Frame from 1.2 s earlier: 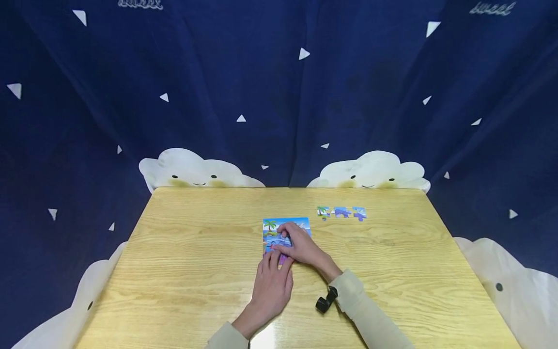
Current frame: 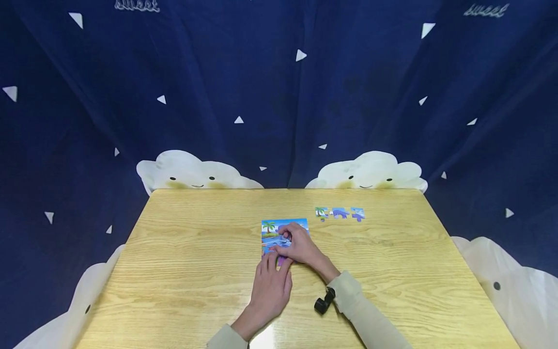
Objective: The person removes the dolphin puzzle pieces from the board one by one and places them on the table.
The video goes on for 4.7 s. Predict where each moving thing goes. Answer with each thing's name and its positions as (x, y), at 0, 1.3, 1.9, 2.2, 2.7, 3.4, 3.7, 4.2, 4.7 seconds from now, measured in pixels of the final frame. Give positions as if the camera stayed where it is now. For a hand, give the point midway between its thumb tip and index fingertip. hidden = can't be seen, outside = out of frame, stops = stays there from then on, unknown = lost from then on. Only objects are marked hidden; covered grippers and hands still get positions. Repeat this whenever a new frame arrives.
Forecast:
blue puzzle piece with shoreline: (272, 240) (309, 235) (326, 232) stops
right hand: (279, 241) (311, 234) (329, 231) (329, 232) (329, 231) (313, 237) (296, 239) (291, 241) (291, 242)

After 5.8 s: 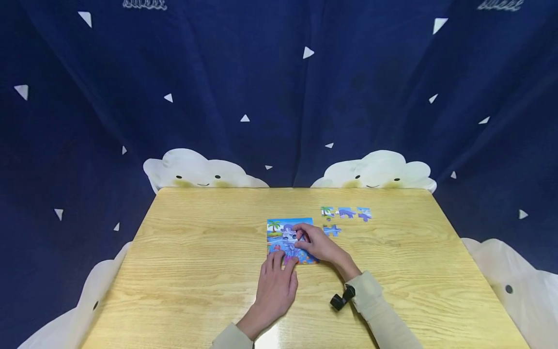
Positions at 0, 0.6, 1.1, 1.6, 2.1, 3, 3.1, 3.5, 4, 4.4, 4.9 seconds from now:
four-tab dolphin puzzle piece: (289, 237) (310, 233) (343, 227) (350, 231) stops
right hand: (295, 237) (315, 230) (350, 225) (357, 230) (356, 229) (334, 239) (328, 242) (313, 238) (312, 240) stops

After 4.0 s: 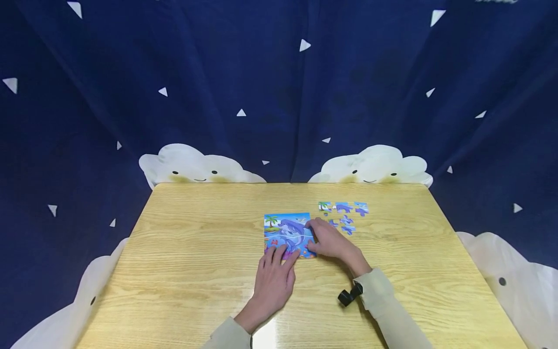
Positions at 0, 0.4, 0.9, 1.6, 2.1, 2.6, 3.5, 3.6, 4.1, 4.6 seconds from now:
light blue sea puzzle piece: (305, 235) (304, 234) (303, 234) (305, 236) (307, 236) (306, 236) (316, 233) (320, 231) (349, 224) (364, 224)
right hand: (309, 235) (307, 236) (305, 234) (304, 237) (310, 239) (309, 238) (323, 234) (328, 233) (356, 226) (370, 225)

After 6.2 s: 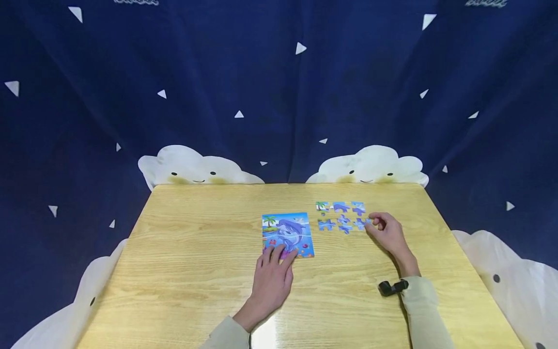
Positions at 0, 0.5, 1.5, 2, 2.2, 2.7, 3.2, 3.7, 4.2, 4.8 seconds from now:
left hand: (296, 258) (296, 260) (275, 247) (271, 245) (270, 245) unknown
right hand: (370, 220) (344, 221) (280, 248) (280, 249) (279, 251) (281, 251) (279, 252) stops

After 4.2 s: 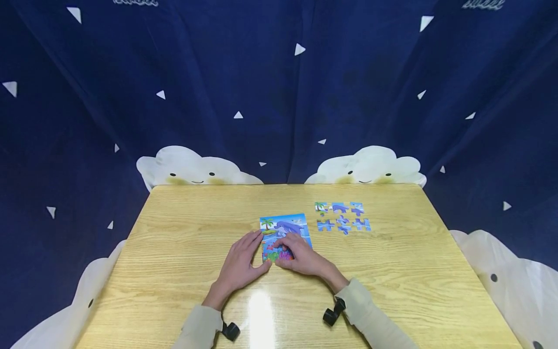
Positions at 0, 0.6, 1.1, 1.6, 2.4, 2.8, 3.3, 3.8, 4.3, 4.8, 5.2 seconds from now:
corner puzzle piece with green coral: (271, 253) (271, 253) (277, 249) (303, 244) (326, 240) stops
right hand: (277, 255) (277, 256) (284, 252) (309, 244) (331, 243) (333, 244) (332, 243) (314, 242) (292, 244) (288, 249) (289, 248)

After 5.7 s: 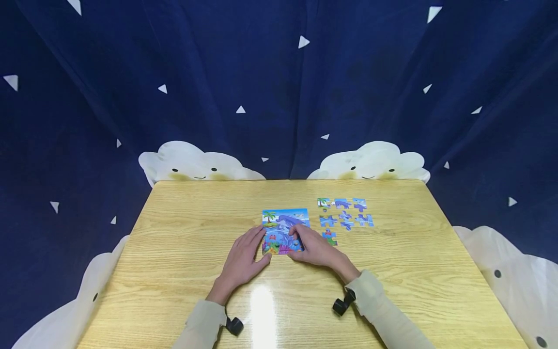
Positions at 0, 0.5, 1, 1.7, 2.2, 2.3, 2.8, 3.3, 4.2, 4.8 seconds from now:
blue puzzle piece with pink coral: (287, 247) (286, 247) (286, 250) (299, 246) (323, 240) (328, 238) (344, 235) (349, 237) (350, 237) (345, 237)
right hand: (291, 245) (289, 247) (290, 251) (305, 248) (328, 241) (333, 240) (350, 238) (354, 240) (355, 240) (347, 233)

